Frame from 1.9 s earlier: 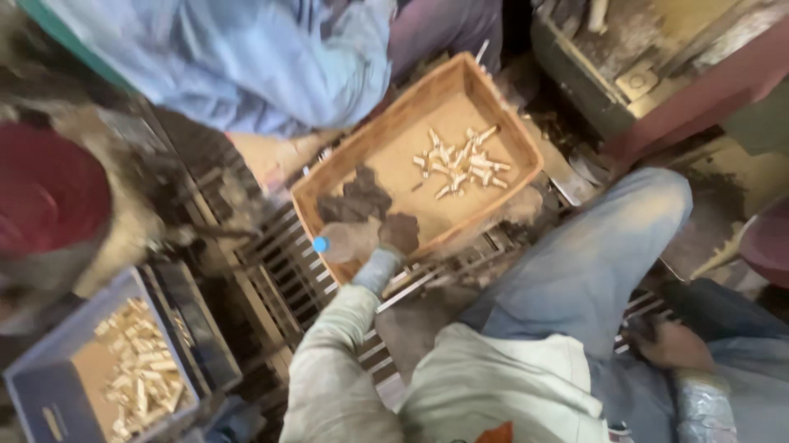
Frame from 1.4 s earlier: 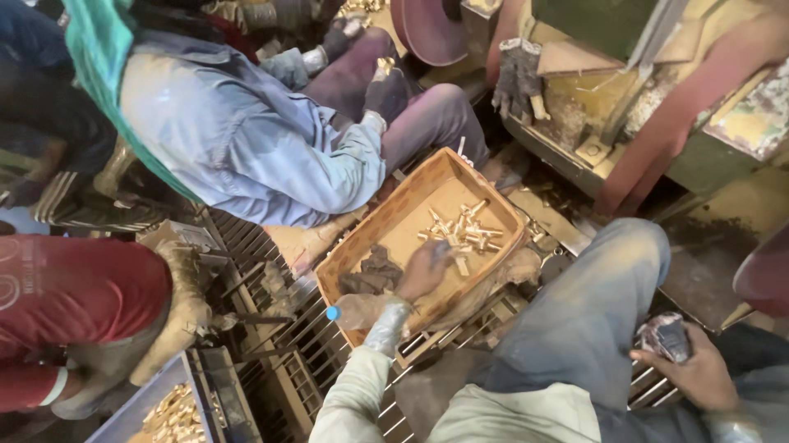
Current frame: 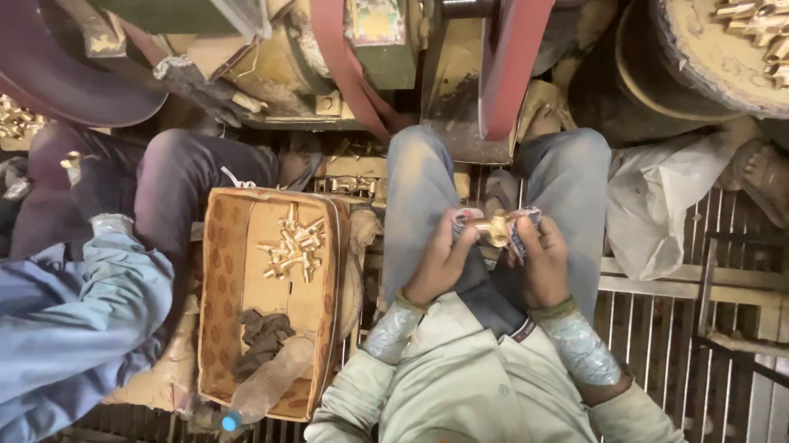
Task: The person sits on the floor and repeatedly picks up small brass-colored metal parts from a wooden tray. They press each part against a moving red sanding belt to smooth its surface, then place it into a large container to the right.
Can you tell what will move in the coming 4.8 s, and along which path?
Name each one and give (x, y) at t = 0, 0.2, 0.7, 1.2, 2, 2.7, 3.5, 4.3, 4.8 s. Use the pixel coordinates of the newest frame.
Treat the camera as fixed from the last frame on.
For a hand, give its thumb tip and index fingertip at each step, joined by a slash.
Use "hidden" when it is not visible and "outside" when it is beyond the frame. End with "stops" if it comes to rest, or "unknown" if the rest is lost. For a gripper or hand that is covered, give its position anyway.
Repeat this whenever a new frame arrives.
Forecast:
brass cross-shaped fitting: (496, 229) (490, 224) (493, 220) (511, 178) (490, 168) (495, 181) (483, 166) (483, 202) (479, 241)
patterned cloth grip pad: (464, 223) (455, 217) (469, 201) (483, 173) (476, 168) (464, 176) (461, 153) (466, 218) (452, 210)
patterned cloth grip pad: (523, 230) (522, 227) (537, 221) (540, 171) (523, 154) (523, 181) (504, 176) (508, 210) (512, 233)
left hand: (468, 230)/(471, 215) (467, 218)/(471, 209) (472, 203)/(482, 198) (489, 179)/(492, 171) (473, 155)/(482, 153) (467, 167)/(478, 171) (470, 147)/(469, 155) (476, 213)/(468, 196) (453, 214)/(464, 205)
right hand: (524, 221)/(514, 215) (515, 231)/(514, 214) (520, 230)/(533, 203) (534, 182)/(530, 167) (508, 155)/(518, 145) (510, 189)/(521, 168) (504, 166)/(500, 156) (501, 217)/(489, 211) (495, 250)/(493, 226)

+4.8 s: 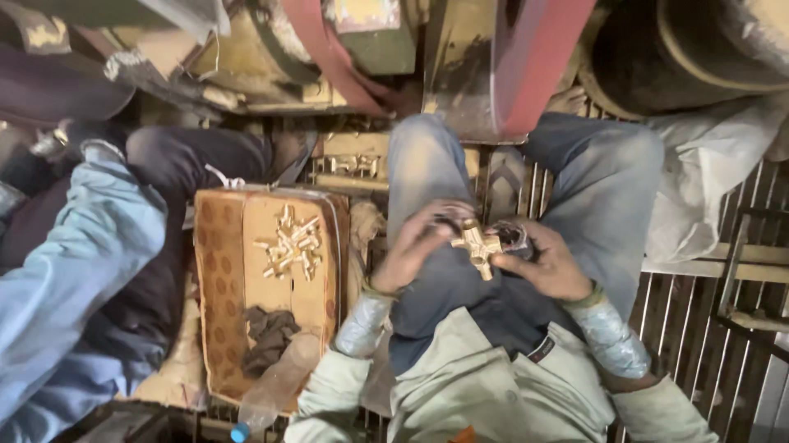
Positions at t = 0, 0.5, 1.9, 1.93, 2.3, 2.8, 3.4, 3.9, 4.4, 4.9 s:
brass cross-shaped fitting: (477, 246) (495, 209) (497, 159) (498, 157) (498, 177) (485, 154) (476, 146) (478, 191) (485, 152) (479, 147)
patterned cloth grip pad: (446, 223) (467, 202) hidden hidden (465, 177) (457, 151) (460, 154) (450, 188) (458, 148) (454, 138)
patterned cloth grip pad: (513, 239) (518, 219) (524, 147) (523, 145) (530, 176) (522, 161) (494, 167) (519, 197) (520, 155) (511, 148)
left hand: (447, 228)/(459, 216) (480, 205)/(480, 190) (486, 155)/(491, 146) (486, 157)/(492, 149) (481, 190)/(479, 162) (467, 164)/(472, 147) (476, 151)/(463, 131) (460, 201)/(463, 174) (467, 153)/(470, 144) (461, 134)/(469, 148)
right hand: (495, 258)/(492, 230) (521, 226)/(510, 208) (511, 147)/(523, 130) (513, 150)/(525, 131) (521, 195)/(525, 166) (513, 172)/(512, 160) (505, 154)/(496, 142) (512, 210)/(514, 186) (514, 157)/(511, 148) (508, 143)/(499, 136)

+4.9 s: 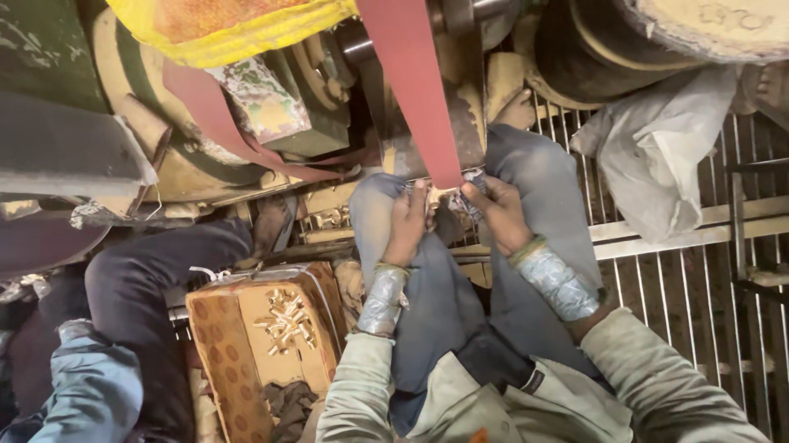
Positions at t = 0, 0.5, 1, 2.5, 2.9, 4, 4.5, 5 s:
brass cross-shaped fitting: (441, 193) (444, 251) (437, 285) (471, 197) (475, 217) (472, 185) (447, 226) (455, 194)
patterned cloth grip pad: (417, 188) (412, 259) (397, 297) (443, 203) (443, 220) hidden (413, 223) (426, 195)
patterned cloth grip pad: (471, 191) (486, 242) (481, 272) (501, 190) (509, 218) (484, 192) (485, 228) (489, 198)
left hand: (421, 184)/(434, 193) (429, 270)/(423, 243) (423, 306)/(413, 279) (455, 203)/(462, 201) (450, 224)/(455, 209) (466, 177)/(479, 169) (419, 228)/(430, 215) (435, 193)/(442, 187)
right hand: (467, 188)/(457, 181) (482, 261)/(474, 233) (473, 295)/(468, 256) (489, 179)/(485, 184) (507, 226)/(499, 208) (474, 194)/(484, 175) (479, 242)/(482, 219) (490, 192)/(481, 184)

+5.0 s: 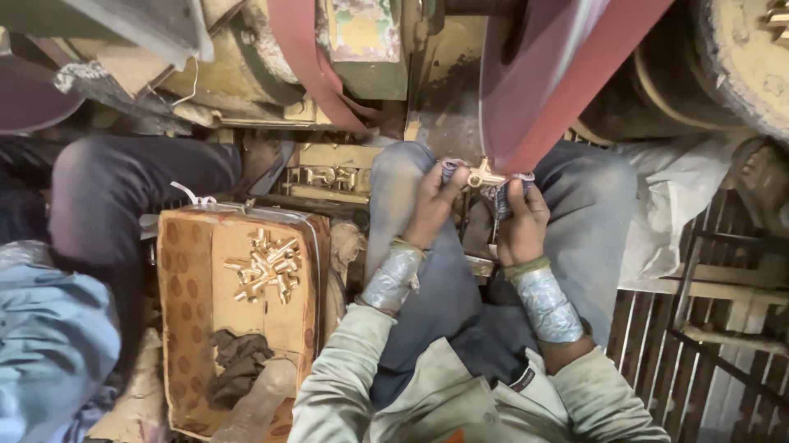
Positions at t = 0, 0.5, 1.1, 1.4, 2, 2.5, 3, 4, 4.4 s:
brass cross-shaped fitting: (481, 177) (465, 177) (485, 211) (486, 210) (479, 263) (499, 202) (484, 176) (479, 205) (469, 177)
patterned cloth grip pad: (452, 171) (458, 188) (446, 223) (452, 240) (440, 239) (459, 205) (459, 185) (441, 198) (433, 172)
patterned cloth grip pad: (513, 188) (473, 201) (528, 198) (507, 230) (521, 262) (526, 204) (518, 174) (510, 212) (496, 191)
left hand: (464, 170)/(469, 167) (473, 184)/(453, 174) (462, 232)/(461, 218) (464, 250)/(460, 230) (458, 237)/(457, 240) (469, 212)/(469, 195) (451, 166)/(464, 172) (437, 193)/(454, 189) (439, 163)/(447, 167)
right hand: (517, 183)/(508, 174) (482, 186)/(474, 182) (523, 212)/(516, 196) (491, 241)/(497, 214) (519, 271)/(509, 245) (514, 219)/(517, 186) (498, 185)/(505, 161) (497, 223)/(498, 201) (495, 184)/(489, 175)

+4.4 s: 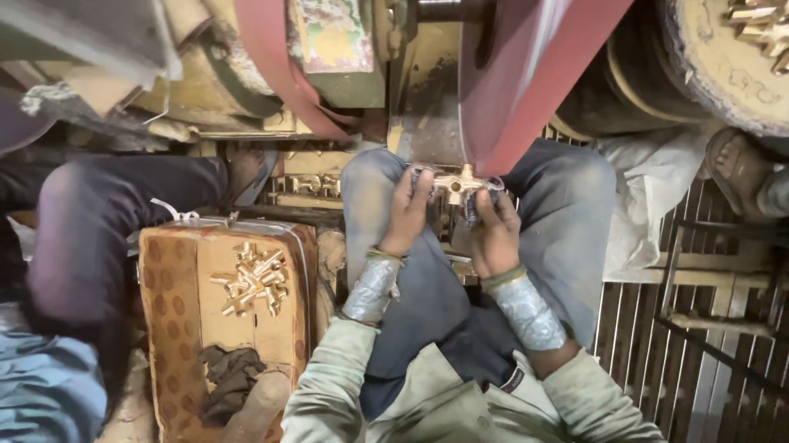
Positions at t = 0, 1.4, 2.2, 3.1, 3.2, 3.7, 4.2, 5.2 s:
brass cross-shaped fitting: (460, 186) (452, 199) (451, 231) (456, 193) (461, 183) (456, 185) (440, 231) (492, 210)
patterned cloth grip pad: (423, 182) (415, 201) (425, 232) (426, 191) (430, 181) (436, 185) (408, 229) (454, 216)
patterned cloth grip pad: (487, 199) (479, 201) (489, 230) (493, 200) (495, 194) (468, 205) (483, 233) (519, 215)
left hand: (429, 173)/(437, 176) (424, 198)/(426, 190) (425, 210)/(428, 233) (430, 179)/(439, 189) (436, 170)/(440, 182) (444, 178)/(438, 169) (417, 230)/(423, 215) (464, 222)/(463, 201)
right hand: (486, 193)/(479, 184) (475, 209)/(470, 193) (473, 247)/(485, 226) (480, 204)/(475, 199) (486, 194)/(479, 189) (475, 186)/(464, 177) (472, 247)/(474, 221) (509, 230)/(515, 198)

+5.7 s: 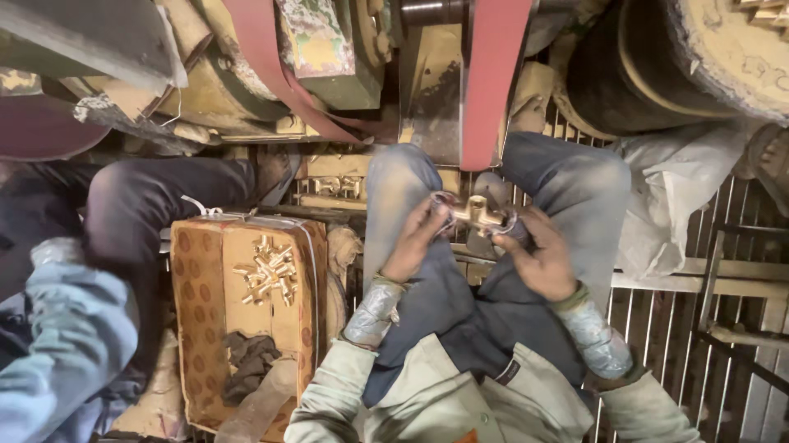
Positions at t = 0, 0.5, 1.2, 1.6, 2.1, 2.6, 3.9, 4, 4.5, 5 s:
brass cross-shaped fitting: (476, 214) (453, 260) (494, 211) (491, 172) (498, 175) (487, 203) (504, 206) (491, 224) (465, 231) (487, 241)
patterned cloth grip pad: (444, 208) (434, 232) (461, 211) (462, 181) (466, 177) (455, 201) (445, 209) (437, 250) (426, 244) (457, 233)
patterned cloth grip pad: (508, 225) (479, 283) (522, 215) (515, 177) (522, 187) (514, 208) (536, 201) (526, 220) (490, 248) (512, 249)
left hand: (443, 208)/(456, 205) (436, 240)/(446, 228) (472, 224)/(477, 201) (476, 185)/(476, 177) (480, 179)/(478, 171) (467, 212)/(466, 191) (444, 209)/(460, 207) (429, 228)/(454, 238) (436, 246)/(434, 231) (461, 240)/(468, 222)
right hand: (496, 238)/(503, 214) (495, 275)/(465, 268) (508, 227)/(511, 196) (498, 189)/(497, 170) (517, 165)/(507, 174) (516, 205)/(504, 206) (529, 205)/(525, 183) (518, 231)/(518, 206) (486, 261)/(483, 237) (498, 260)/(504, 229)

